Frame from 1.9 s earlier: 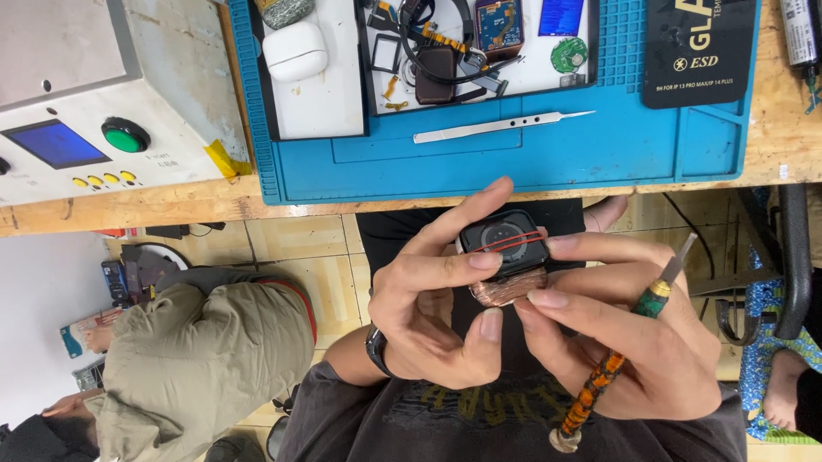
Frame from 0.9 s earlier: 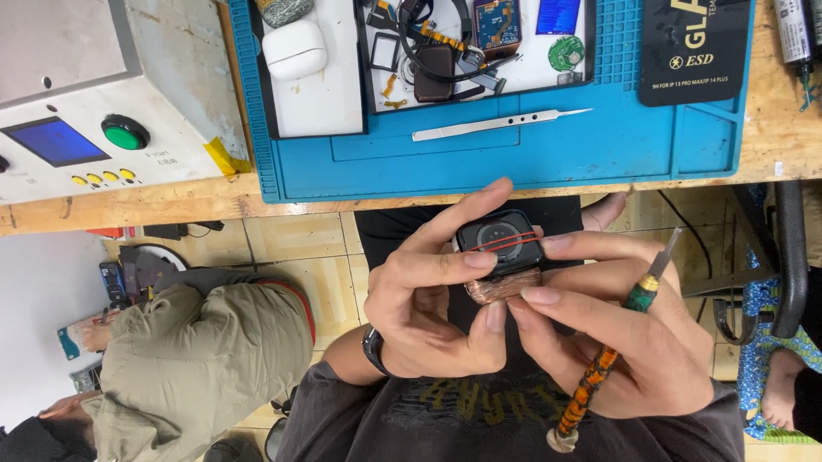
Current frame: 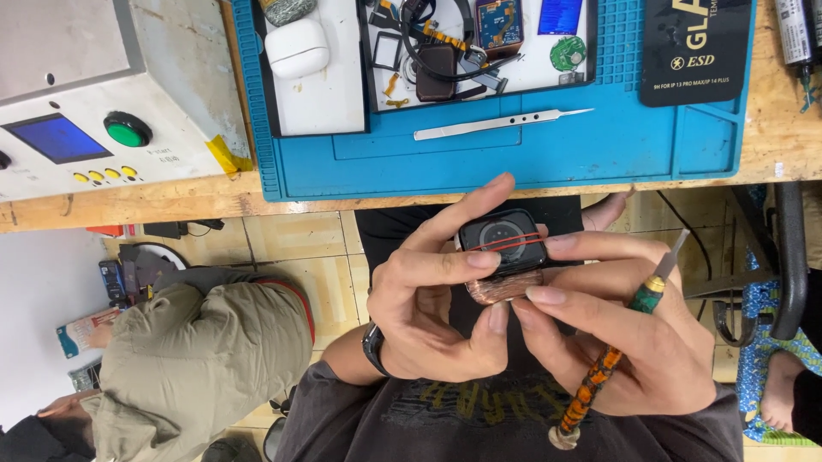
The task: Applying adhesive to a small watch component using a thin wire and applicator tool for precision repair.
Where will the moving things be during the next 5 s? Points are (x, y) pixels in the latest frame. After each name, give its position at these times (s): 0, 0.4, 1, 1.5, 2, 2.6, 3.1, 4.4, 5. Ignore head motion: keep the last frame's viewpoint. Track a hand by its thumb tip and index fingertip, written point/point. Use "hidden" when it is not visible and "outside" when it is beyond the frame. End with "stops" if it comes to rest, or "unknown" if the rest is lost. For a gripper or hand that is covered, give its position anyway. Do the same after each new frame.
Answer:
craft knife with orange and green handle: (618, 346) (621, 349) (619, 350) (618, 350) (621, 351) (625, 346) (623, 345) (624, 319) (618, 312)
left hand: (503, 308)/(483, 263) (499, 310)/(485, 270) (501, 313)/(481, 280) (501, 310)/(481, 280) (503, 312)/(483, 281) (503, 314)/(481, 277) (506, 312)/(480, 277) (511, 303)/(490, 276) (500, 299)/(484, 268)
right hand: (528, 319)/(545, 290) (532, 314)/(547, 295) (530, 321)/(544, 297) (530, 321)/(542, 299) (536, 325)/(545, 297) (537, 322)/(545, 297) (537, 322)/(548, 295) (533, 292)/(560, 261) (527, 287)/(550, 254)

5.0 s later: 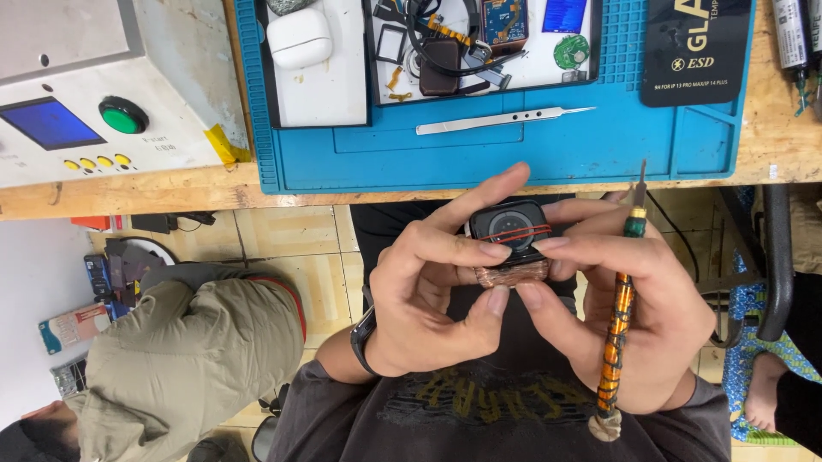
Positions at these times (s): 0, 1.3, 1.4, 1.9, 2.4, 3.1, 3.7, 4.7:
black smartwatch with red rubber band and copper-colored part: (509, 243) (478, 157) (480, 156) (474, 161) (469, 209) (470, 223) (471, 222) (485, 223)
craft knife with orange and green handle: (623, 305) (753, 148) (747, 144) (739, 129) (594, 374) (554, 365) (559, 366) (609, 301)
left hand: (508, 291)/(493, 259) (471, 176)/(461, 159) (472, 175)/(463, 157) (470, 184)/(463, 166) (469, 247)/(449, 221) (476, 267)/(453, 238) (476, 267)/(453, 241) (488, 272)/(464, 236)
right hand: (531, 281)/(555, 247) (726, 63)/(707, 80) (723, 61)/(701, 79) (728, 56)/(697, 74) (550, 350)/(561, 312) (516, 347)/(527, 306) (525, 343)/(535, 302) (536, 280)/(570, 240)

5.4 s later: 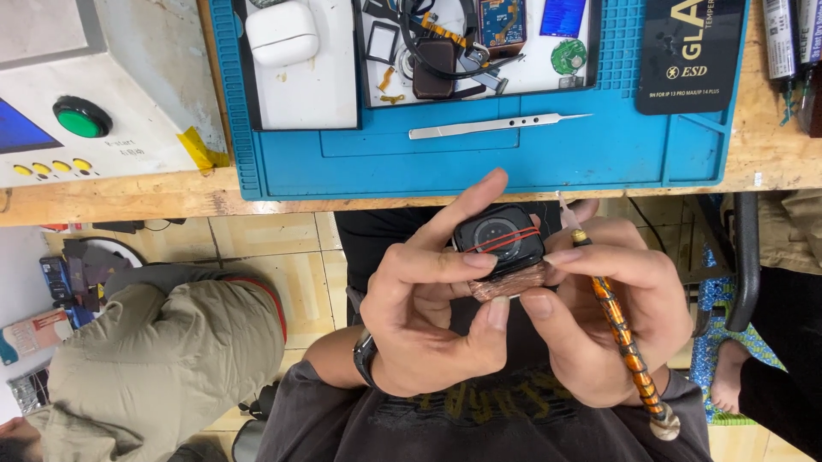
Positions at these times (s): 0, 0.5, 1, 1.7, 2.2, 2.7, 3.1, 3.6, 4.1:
right hand: (535, 292)/(567, 263) (530, 289)/(563, 251) (523, 289)/(555, 252) (530, 298)/(560, 263) (529, 297)/(558, 259) (527, 291)/(551, 258) (525, 282)/(548, 257) (529, 284)/(543, 262) (526, 284)/(543, 263)

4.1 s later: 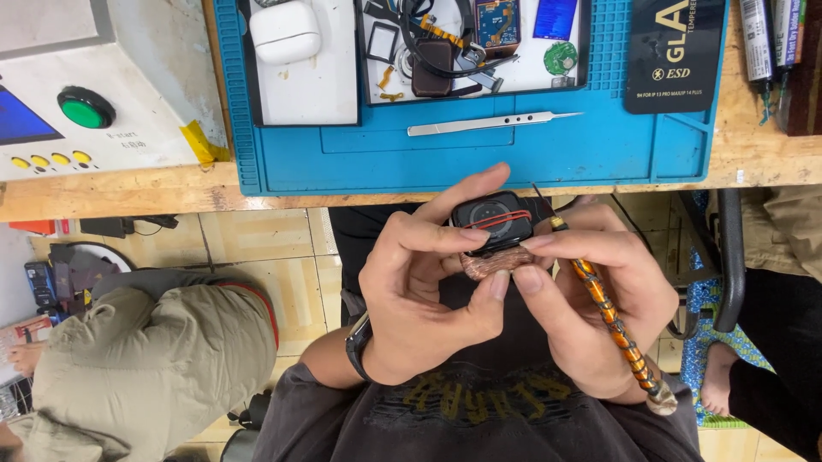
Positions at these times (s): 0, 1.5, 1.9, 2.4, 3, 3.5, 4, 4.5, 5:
black smartwatch with red rubber band and copper-colored part: (493, 234) (496, 180) (501, 185) (495, 208) (497, 218) (494, 217) (492, 214) (492, 216) (503, 222)
craft knife with orange and green handle: (600, 300) (735, 153) (730, 129) (720, 313) (577, 357) (575, 357) (571, 358) (579, 358) (620, 300)
left hand: (505, 278)/(475, 247) (503, 204)/(483, 185) (506, 216)/(487, 193) (501, 243)/(477, 218) (507, 261)/(474, 232) (505, 260)/(473, 229) (504, 257)/(472, 228) (504, 258)/(472, 226) (511, 266)/(481, 231)
right hand: (525, 267)/(540, 245) (700, 96)/(690, 83) (692, 74)/(678, 71) (664, 264)/(675, 238) (531, 334)/(546, 294) (524, 333)/(540, 291) (522, 329)/(535, 292) (528, 327)/(541, 291) (541, 281)/(578, 250)

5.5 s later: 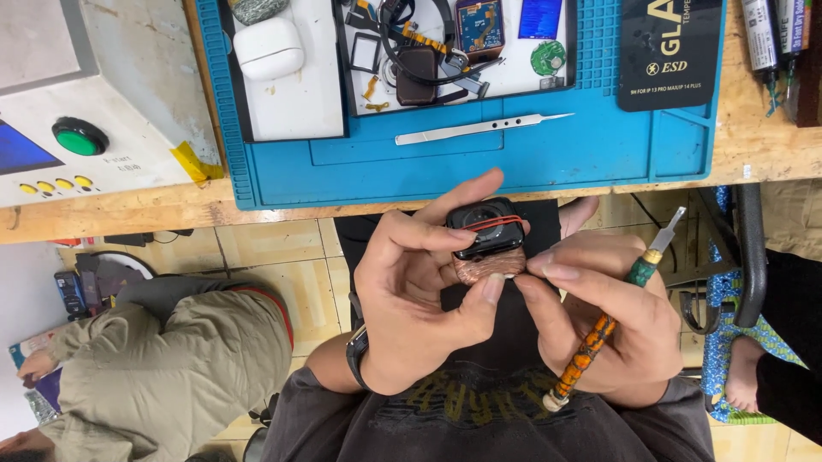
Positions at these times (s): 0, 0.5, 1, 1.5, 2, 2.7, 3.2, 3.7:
craft knife with orange and green handle: (609, 316) (606, 314) (607, 317) (605, 316) (605, 319) (601, 321) (599, 328) (594, 330)
right hand: (528, 283)/(557, 265) (526, 281)/(555, 265) (524, 291)/(556, 271) (519, 291)/(550, 273) (520, 289)/(553, 272) (519, 290)/(551, 276) (513, 292)/(542, 283) (510, 293)/(533, 288)

